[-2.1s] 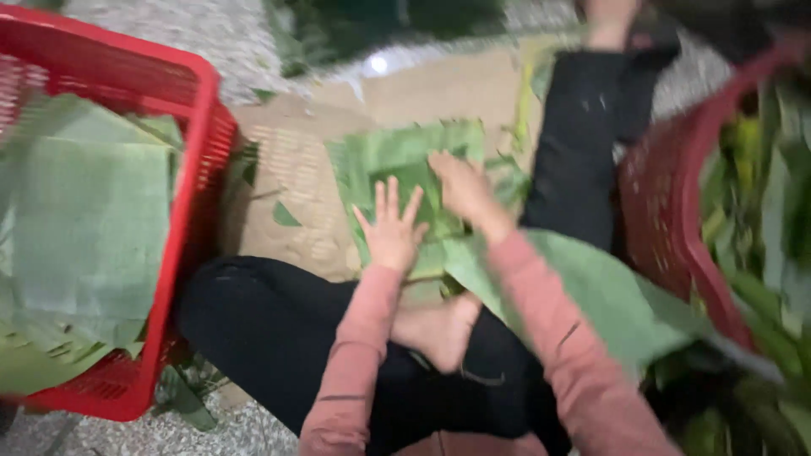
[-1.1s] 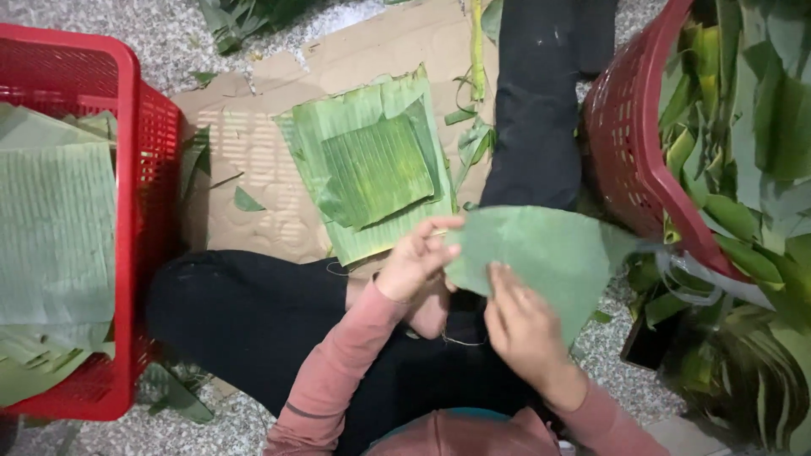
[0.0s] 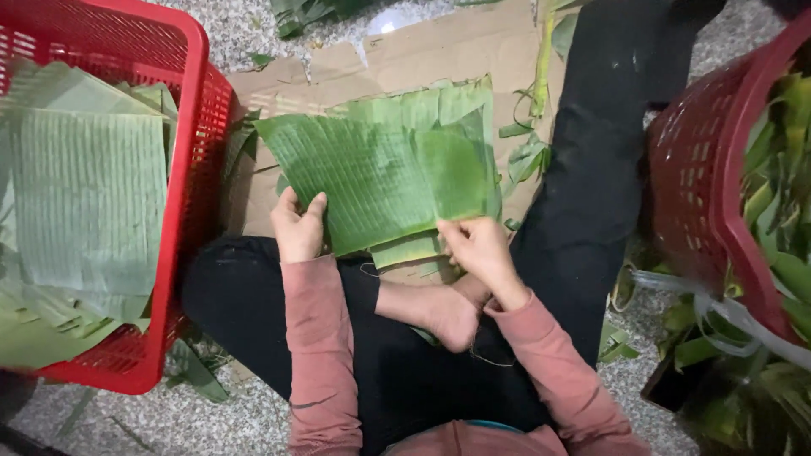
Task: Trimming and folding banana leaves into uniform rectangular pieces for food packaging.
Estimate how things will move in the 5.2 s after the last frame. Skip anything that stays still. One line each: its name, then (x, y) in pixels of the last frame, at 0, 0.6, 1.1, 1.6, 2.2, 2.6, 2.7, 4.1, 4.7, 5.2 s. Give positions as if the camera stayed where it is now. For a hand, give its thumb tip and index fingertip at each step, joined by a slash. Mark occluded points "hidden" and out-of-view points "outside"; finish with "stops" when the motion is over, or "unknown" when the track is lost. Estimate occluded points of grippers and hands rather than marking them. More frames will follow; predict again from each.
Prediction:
large green banana leaf piece: (361, 181) (354, 177) (377, 298) (444, 229) (473, 274) (438, 285) (432, 242) (403, 173) (429, 169) hidden
pale rectangular banana leaf sheet: (89, 203) (89, 203) (89, 203) (89, 203) (89, 203) (89, 203) (89, 203) (78, 202) (259, 156) (428, 167)
left hand: (320, 192)/(314, 187) (314, 197)/(309, 193) (338, 317)/(343, 281) (419, 225)/(367, 164) (455, 267)/(457, 263) (438, 249)/(425, 247) (408, 229)/(385, 216) (189, 168)/(133, 159) (323, 230)/(327, 225) (379, 230)/(387, 228)
right hand: (439, 224)/(442, 241) (401, 199)/(420, 199) (401, 195)/(420, 200) (495, 212)/(517, 167) (490, 274)/(498, 260) (466, 273)/(484, 281) (462, 245)/(477, 260) (390, 208)/(392, 175) (391, 212)/(391, 179) (392, 207)/(387, 189)

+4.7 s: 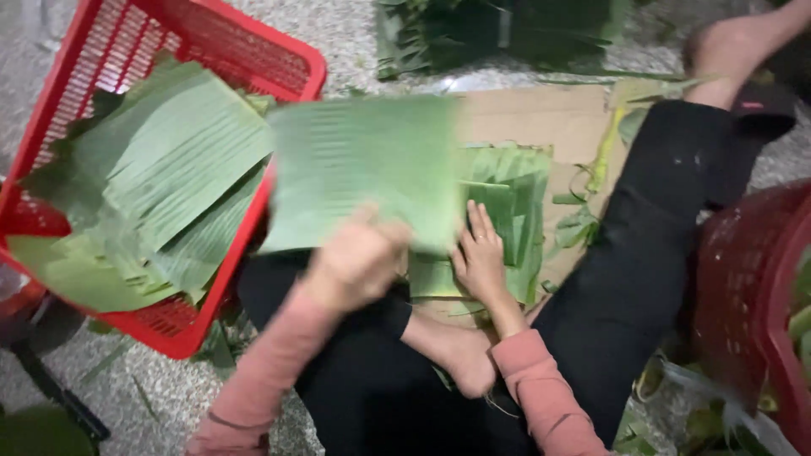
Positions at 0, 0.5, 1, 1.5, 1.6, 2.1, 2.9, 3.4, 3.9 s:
pale rectangular banana leaf sheet: (365, 174) (493, 214) (466, 213) (472, 218) stops
glossy green banana leaf piece: hidden hidden outside outside outside (649, 370) (420, 227) (389, 227) (413, 225)
small curved banana leaf scrap: hidden hidden hidden hidden hidden hidden hidden (473, 223) (501, 224)
left hand: (392, 248)/(396, 245) (429, 260)/(437, 260) (484, 226)/(492, 191) (497, 253)/(506, 219) (499, 255)/(509, 217) (531, 300)/(562, 280) (372, 198)/(366, 185) (356, 194)/(360, 184) (381, 194)/(381, 194)
right hand: (444, 246)/(451, 217) (447, 241)/(446, 225) (488, 223)/(484, 220) outside outside (720, 381)/(736, 329) (474, 236)/(476, 232) (435, 214)/(457, 227) (517, 245)/(524, 243)

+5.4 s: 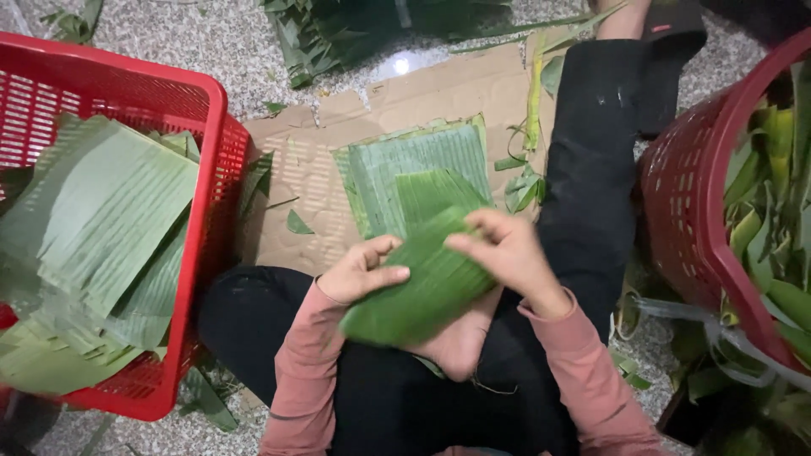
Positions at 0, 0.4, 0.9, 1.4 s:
glossy green banana leaf piece: (418, 281) (427, 213) (422, 178) (458, 239)
left hand: (412, 276)/(412, 262) (399, 232)/(395, 208) (388, 208)/(392, 203) (390, 237)/(398, 213)
right hand: (454, 245)/(459, 228) (457, 248)/(478, 189) (462, 203)/(451, 184) (450, 286)/(436, 274)

